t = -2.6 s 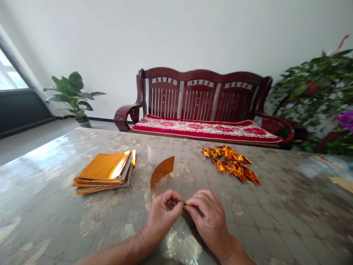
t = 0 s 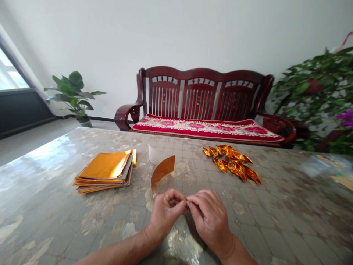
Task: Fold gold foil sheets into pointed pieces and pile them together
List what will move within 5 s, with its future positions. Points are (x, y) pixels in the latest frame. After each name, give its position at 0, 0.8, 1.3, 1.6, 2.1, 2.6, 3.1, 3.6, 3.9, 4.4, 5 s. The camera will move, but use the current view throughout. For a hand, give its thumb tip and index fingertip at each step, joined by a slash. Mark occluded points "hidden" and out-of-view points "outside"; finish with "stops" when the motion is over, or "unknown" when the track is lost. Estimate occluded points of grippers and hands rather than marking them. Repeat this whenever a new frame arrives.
right hand: (191, 201)/(188, 202) (192, 200)/(193, 208) (193, 201)/(193, 207) (193, 201)/(193, 205) (192, 200)/(189, 200) (192, 200)/(188, 199) (191, 198)/(190, 203) (191, 197)/(191, 205) (190, 196)/(190, 202) stops

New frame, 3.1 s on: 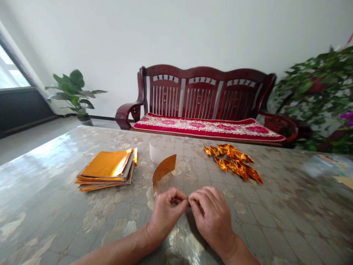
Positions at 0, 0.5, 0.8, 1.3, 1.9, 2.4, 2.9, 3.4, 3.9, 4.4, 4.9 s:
folded gold foil piece: (188, 199) (188, 198) (187, 198) (188, 198) (188, 197) (188, 198) (187, 197) (188, 197) (186, 198) (192, 195) (191, 188)
left hand: (185, 200)/(186, 205) (185, 200)/(187, 203) (183, 199)/(185, 203) (185, 199)/(187, 204) (184, 197)/(184, 203) (189, 200)/(186, 203) (185, 198)/(184, 201) (184, 198)/(183, 199) (181, 196)/(179, 202) (181, 194)/(183, 201) (176, 188)/(177, 195)
right hand: (193, 197)/(192, 202) (192, 196)/(192, 204) (192, 195)/(192, 201) (192, 196)/(192, 202) (192, 195)/(191, 201) (192, 196)/(192, 203) (194, 197)/(190, 198) (195, 197)/(192, 195) (195, 201)/(190, 205) (199, 197)/(197, 193) (209, 185)/(206, 182)

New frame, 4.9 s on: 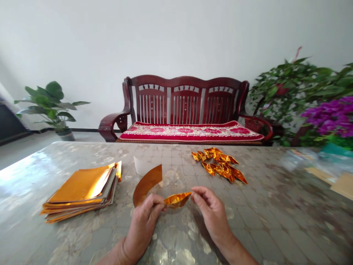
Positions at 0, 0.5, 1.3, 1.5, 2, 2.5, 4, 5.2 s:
folded gold foil piece: (177, 199) (179, 204) (179, 209) (179, 209) (178, 210) (177, 210) (181, 216) (178, 204)
left hand: (161, 202)/(163, 210) (165, 203)/(164, 209) (170, 208)/(166, 211) (170, 207)/(165, 211) (168, 204)/(166, 207) (170, 208)/(165, 203) (174, 216)/(174, 222) (165, 202)/(164, 210)
right hand: (194, 194)/(192, 190) (191, 200)/(188, 191) (190, 200)/(190, 202) (189, 200)/(190, 202) (187, 204)/(187, 206) (187, 203)/(185, 205) (180, 218)/(182, 218) (198, 211)/(187, 205)

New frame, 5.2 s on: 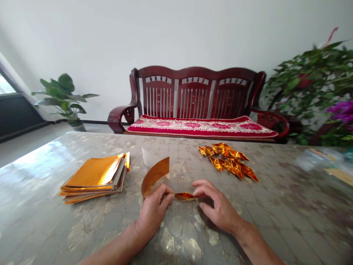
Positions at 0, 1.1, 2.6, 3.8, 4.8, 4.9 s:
folded gold foil piece: (185, 197) (186, 202) (185, 200) (199, 177) (219, 167) (218, 168)
left hand: (172, 194)/(171, 200) (177, 204)/(184, 205) (178, 203)/(182, 206) (173, 199)/(177, 181) (179, 206)/(183, 212) (178, 206)/(182, 212)
right hand: (206, 205)/(195, 198) (196, 202)/(189, 205) (192, 202)/(187, 205) (211, 183)/(208, 184) (228, 175)/(224, 174) (228, 175)/(224, 174)

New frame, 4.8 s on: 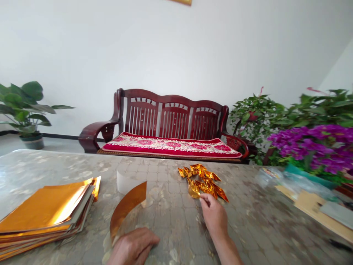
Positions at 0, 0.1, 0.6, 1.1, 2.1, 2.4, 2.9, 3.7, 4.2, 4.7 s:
folded gold foil piece: (194, 190) (194, 191) (193, 193) (192, 193) (186, 194) stops
folded gold foil piece: (184, 172) (184, 172) (184, 172) (184, 172) (165, 189) (154, 218) (147, 229) (157, 245) (158, 250) (159, 244)
left hand: (152, 242)/(157, 249) (152, 241)/(156, 250) (153, 238)/(159, 243) (152, 237)/(159, 241) (145, 217)/(149, 203) (148, 220)/(155, 208) (144, 223)/(152, 210) (155, 242)/(153, 232) (155, 239)/(159, 233) (155, 236)/(161, 233)
right hand: (203, 198)/(200, 197) (203, 198)/(200, 196) (203, 197)/(200, 192) (185, 192)/(183, 187) (177, 199)/(169, 198) (173, 242)/(161, 236) (162, 261)/(148, 252) (163, 236)/(159, 237) (163, 235)/(159, 235) (164, 233)/(159, 236)

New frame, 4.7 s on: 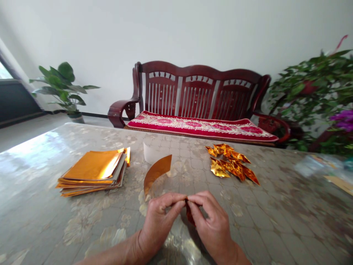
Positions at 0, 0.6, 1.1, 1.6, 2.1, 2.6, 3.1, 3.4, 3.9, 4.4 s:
left hand: (183, 201)/(188, 200) (187, 198)/(187, 200) (187, 197)/(185, 201) (192, 203)/(186, 205) (188, 202)/(185, 208) stops

